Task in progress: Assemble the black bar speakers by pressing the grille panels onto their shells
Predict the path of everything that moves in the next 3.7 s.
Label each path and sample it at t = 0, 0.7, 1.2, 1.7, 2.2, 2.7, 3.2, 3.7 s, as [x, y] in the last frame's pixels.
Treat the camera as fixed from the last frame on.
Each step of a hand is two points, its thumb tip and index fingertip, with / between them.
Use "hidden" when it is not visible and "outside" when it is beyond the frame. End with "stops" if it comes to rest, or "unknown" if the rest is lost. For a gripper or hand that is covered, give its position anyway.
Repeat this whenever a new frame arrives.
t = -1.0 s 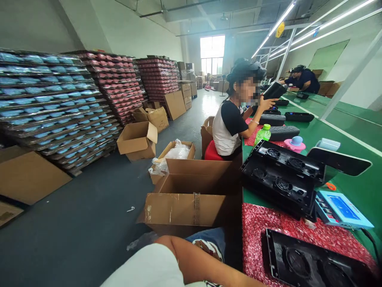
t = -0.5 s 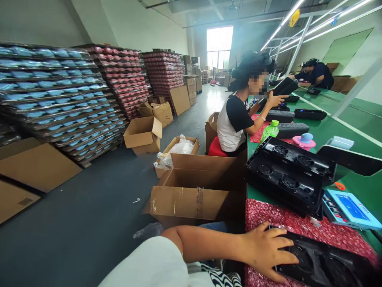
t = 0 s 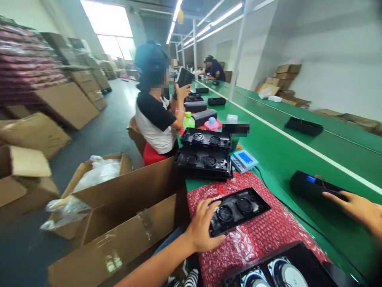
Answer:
black speaker grille panel: [238, 211] [205, 201] [188, 195] [194, 185] [233, 203] [363, 195] [257, 209] [254, 215]
black speaker shell with drivers and blue battery: [319, 191] [338, 194] [255, 199] [238, 209] [238, 235] [238, 235] [228, 236] [232, 231]
left hand: [221, 237]/[220, 203] [188, 219]/[185, 195] [167, 217]/[168, 194] [161, 205]/[179, 204] [208, 239]/[199, 217] [241, 257]/[233, 200] [228, 249]/[222, 233] [224, 249]/[212, 205]
right hand: [321, 191]/[326, 193] [341, 178]/[344, 192] [261, 181]/[270, 196] [245, 209]/[254, 219] [259, 243]/[258, 226] [282, 247]/[279, 181] [257, 222]/[235, 193] [255, 231]/[231, 199]

